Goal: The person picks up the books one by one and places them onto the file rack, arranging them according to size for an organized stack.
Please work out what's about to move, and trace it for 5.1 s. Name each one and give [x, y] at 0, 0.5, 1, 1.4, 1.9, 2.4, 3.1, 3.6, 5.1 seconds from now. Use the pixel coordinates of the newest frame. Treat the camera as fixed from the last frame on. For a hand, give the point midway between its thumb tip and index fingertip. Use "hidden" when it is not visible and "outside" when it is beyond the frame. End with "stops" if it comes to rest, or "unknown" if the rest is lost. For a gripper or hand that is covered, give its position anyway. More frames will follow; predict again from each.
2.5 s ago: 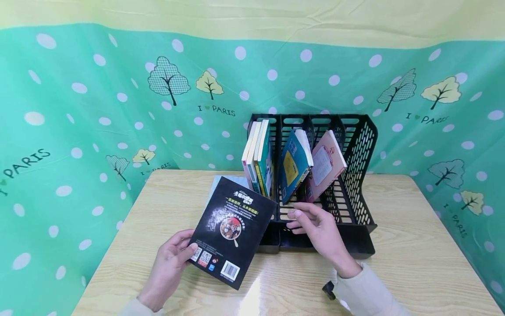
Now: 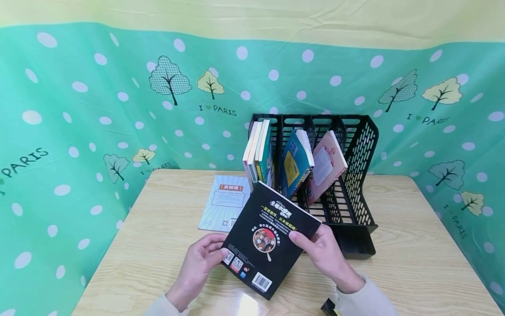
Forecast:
black paperback book: [267, 240] [276, 239] [284, 239] [293, 237] [313, 227] [331, 212] [347, 199] [353, 187] [342, 165]
left hand: [224, 248] [225, 250] [225, 251] [221, 245] [208, 229] [207, 222] [205, 217] [207, 220] [210, 224]
right hand: [287, 227] [295, 227] [304, 227] [315, 227] [336, 219] [355, 204] [372, 190] [373, 177] [354, 157]

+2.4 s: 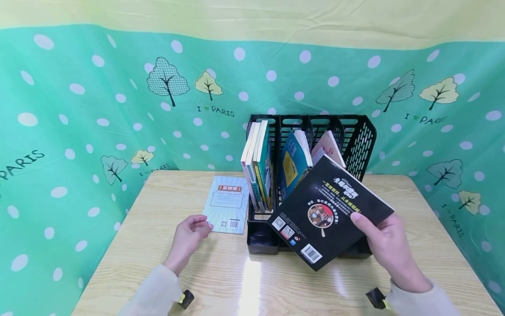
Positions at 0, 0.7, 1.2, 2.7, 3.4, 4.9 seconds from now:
black paperback book: [329, 212] [345, 199] [351, 187] [340, 165] [327, 163] [321, 161]
right hand: [353, 204] [370, 190] [371, 177] [352, 157] [335, 159] [323, 162]

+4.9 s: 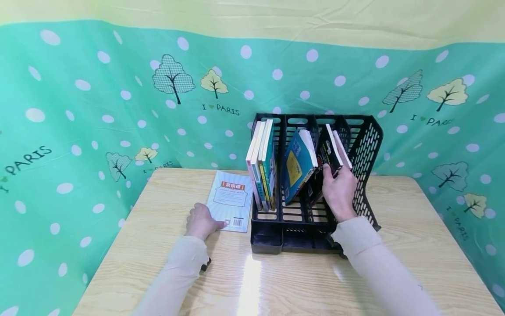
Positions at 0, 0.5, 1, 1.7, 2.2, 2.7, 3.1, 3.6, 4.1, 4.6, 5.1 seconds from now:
right hand: [328, 162] [328, 165] [327, 168] [322, 167] [324, 178] [331, 183] [332, 186] [330, 190] [330, 193] [327, 195] [324, 196]

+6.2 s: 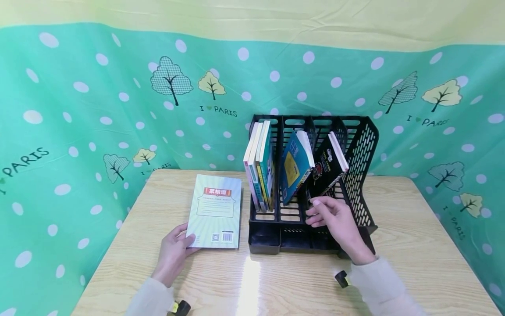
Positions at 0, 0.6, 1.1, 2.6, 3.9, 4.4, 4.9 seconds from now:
light blue book with red title: [214, 212] [208, 212] [208, 214] [253, 230] [270, 232] [278, 230] [285, 229]
left hand: [188, 231] [180, 235] [180, 239] [217, 246] [234, 246] [238, 245] [239, 244]
right hand: [311, 202] [305, 207] [302, 210] [289, 221] [283, 227] [290, 229] [297, 230]

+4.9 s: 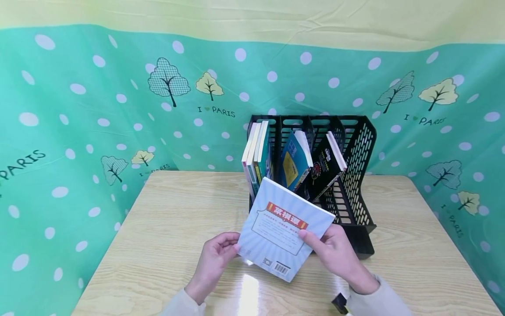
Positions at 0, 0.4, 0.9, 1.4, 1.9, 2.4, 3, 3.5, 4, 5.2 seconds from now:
light blue book with red title: [284, 229] [291, 224] [305, 215] [322, 206] [333, 201] [344, 195] [369, 186] [379, 184] [386, 182] [366, 171]
left hand: [238, 245] [237, 237] [238, 224] [242, 220] [247, 220] stops
right hand: [296, 230] [304, 225] [318, 218] [336, 210] [348, 207] [360, 201] [384, 195] [393, 193] [400, 191] [373, 173]

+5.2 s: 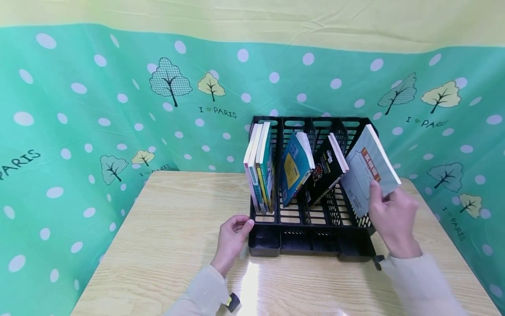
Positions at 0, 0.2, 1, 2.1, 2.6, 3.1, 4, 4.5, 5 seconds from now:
light blue book with red title: [368, 173] [365, 171] [355, 166] [352, 166] [350, 170] [349, 170] [350, 166] [357, 169] [357, 169]
right hand: [376, 175] [371, 174] [357, 169] [348, 173] [347, 174] [345, 174] [347, 188] [347, 198] unknown

